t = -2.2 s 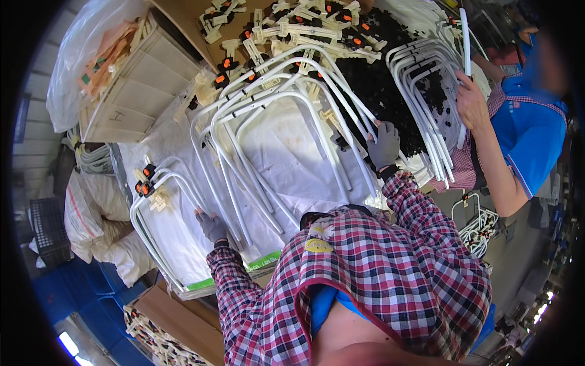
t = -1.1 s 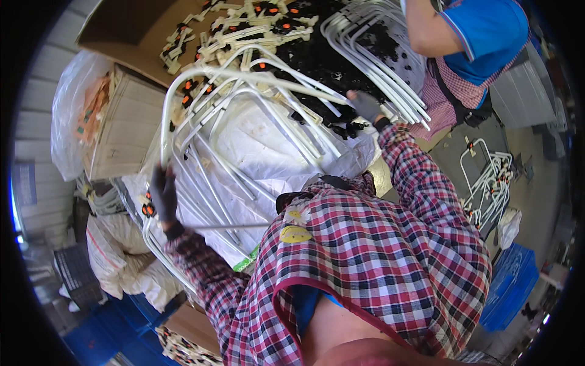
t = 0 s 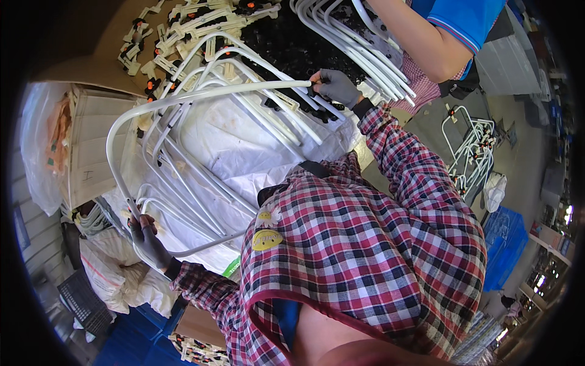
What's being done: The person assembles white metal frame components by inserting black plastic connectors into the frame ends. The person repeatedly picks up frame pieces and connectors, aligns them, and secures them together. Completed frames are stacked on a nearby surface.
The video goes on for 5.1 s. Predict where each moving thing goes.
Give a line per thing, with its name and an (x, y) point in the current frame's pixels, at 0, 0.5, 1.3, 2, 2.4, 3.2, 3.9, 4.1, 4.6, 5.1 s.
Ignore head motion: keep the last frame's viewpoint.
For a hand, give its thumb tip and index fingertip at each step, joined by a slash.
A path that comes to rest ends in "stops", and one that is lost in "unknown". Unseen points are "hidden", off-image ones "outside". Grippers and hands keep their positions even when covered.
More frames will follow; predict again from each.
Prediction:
white U-shaped metal tube frame: (134, 210) (131, 211) (193, 100) (160, 160) (133, 198) (172, 134) (173, 133) (155, 160) (138, 184) (134, 190)
cream and black hinge bracket with orange button: hidden hidden hidden (276, 5) (328, 79) (241, 14) (168, 136) (151, 168) (136, 192) (131, 197)
small black plastic connector: (314, 89) (307, 85) hidden hidden hidden (162, 135) hidden hidden hidden hidden
small black plastic connector: hidden hidden hidden hidden hidden hidden hidden hidden (320, 86) (330, 97)
left hand: (142, 218)/(140, 207) (139, 218)/(136, 207) (202, 122)/(180, 97) (165, 169)/(160, 160) (142, 208)/(138, 199) (176, 137)/(150, 112) (180, 147)/(173, 141) (159, 169)/(152, 159) (141, 190)/(140, 187) (139, 196)/(136, 189)
right hand: (314, 87)/(314, 83) (310, 84)/(304, 79) (207, 93)/(208, 82) (291, 12)/(299, 9) (333, 49)/(321, 51) (225, 28)/(226, 27) (312, 46)/(300, 45) (313, 51)/(305, 42) (318, 89)/(313, 80) (332, 95)/(322, 98)

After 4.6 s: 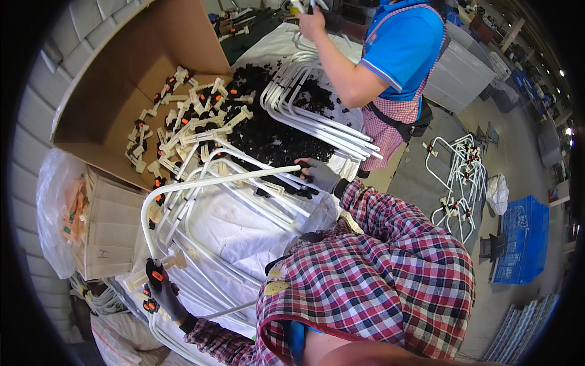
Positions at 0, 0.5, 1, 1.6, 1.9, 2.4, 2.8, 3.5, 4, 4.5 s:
white U-shaped metal tube frame: (158, 267) (155, 271) (157, 274) (211, 192) (237, 188) (273, 172) (229, 178) (232, 182) (218, 184) (210, 191)
cream and black hinge bracket with orange button: (156, 274) (152, 277) (152, 279) (200, 195) (226, 186) (259, 175) (221, 177) (225, 178) (212, 181) (202, 188)
small black plastic connector: (303, 167) (312, 175) (350, 194) (251, 138) (247, 171) hidden hidden (240, 169) (226, 172) (215, 179)
left hand: (161, 272)/(160, 270) (160, 277)/(156, 271) (159, 283)/(156, 272) (207, 210)/(203, 191) (236, 209)/(234, 169) (262, 199)/(258, 163) (214, 191)/(219, 163) (229, 189)/(236, 163) (212, 198)/(214, 173) (205, 201)/(208, 178)
right hand: (302, 171)/(296, 163) (313, 173)/(306, 178) (351, 200)/(342, 202) (255, 149)/(257, 141) (251, 168)/(257, 158) (329, 168)/(336, 165) (300, 163)/(299, 159) (249, 156)/(240, 153) (258, 166)/(255, 165) (230, 170)/(218, 162)

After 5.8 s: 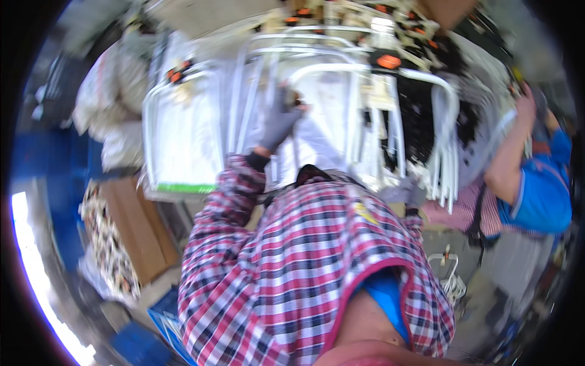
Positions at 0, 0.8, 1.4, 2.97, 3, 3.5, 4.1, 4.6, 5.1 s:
white U-shaped metal tube frame: (384, 70) (163, 96) (176, 101) stops
cream and black hinge bracket with orange button: (385, 62) (161, 101) (175, 101) stops
white U-shaped metal tube frame: hidden (320, 27) (336, 17) (312, 2) outside (285, 44) (172, 78) (170, 70) (220, 54)
small black plastic connector: hidden hidden hidden hidden hidden hidden (424, 135) (416, 141) (425, 105)
left hand: (302, 103)/(291, 80) (203, 140)/(195, 136) (248, 102)/(230, 90) (258, 50)/(233, 18) (275, 25)/outside (323, 62)/(322, 57) (196, 92)/(200, 95) (194, 83)/(199, 82) (262, 78)/(262, 55)
right hand: (417, 175)/(413, 180) (386, 148)/(389, 142) (409, 137)/(427, 131) (417, 122)/(397, 134) (434, 128)/(411, 137) (446, 133)/(423, 138) (419, 133)/(423, 129) (406, 139)/(408, 132) (418, 109)/(423, 108)

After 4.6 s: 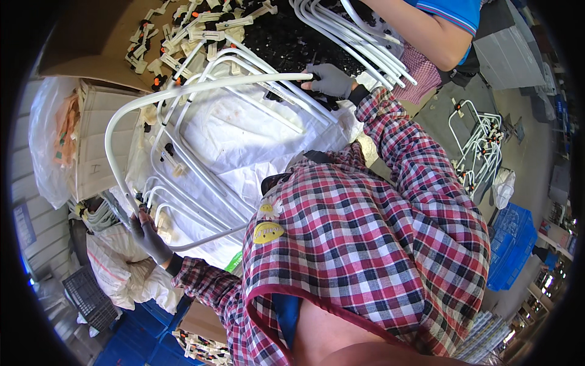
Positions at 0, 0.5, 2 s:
white U-shaped metal tube frame: (135, 207) (147, 170) (134, 203)
small black plastic connector: (314, 78) (261, 61) hidden
left hand: (140, 214)/(142, 210) (154, 183)/(143, 171) (140, 211)/(136, 204)
right hand: (303, 88)/(302, 79) (255, 73)/(266, 63) (319, 35)/(306, 39)

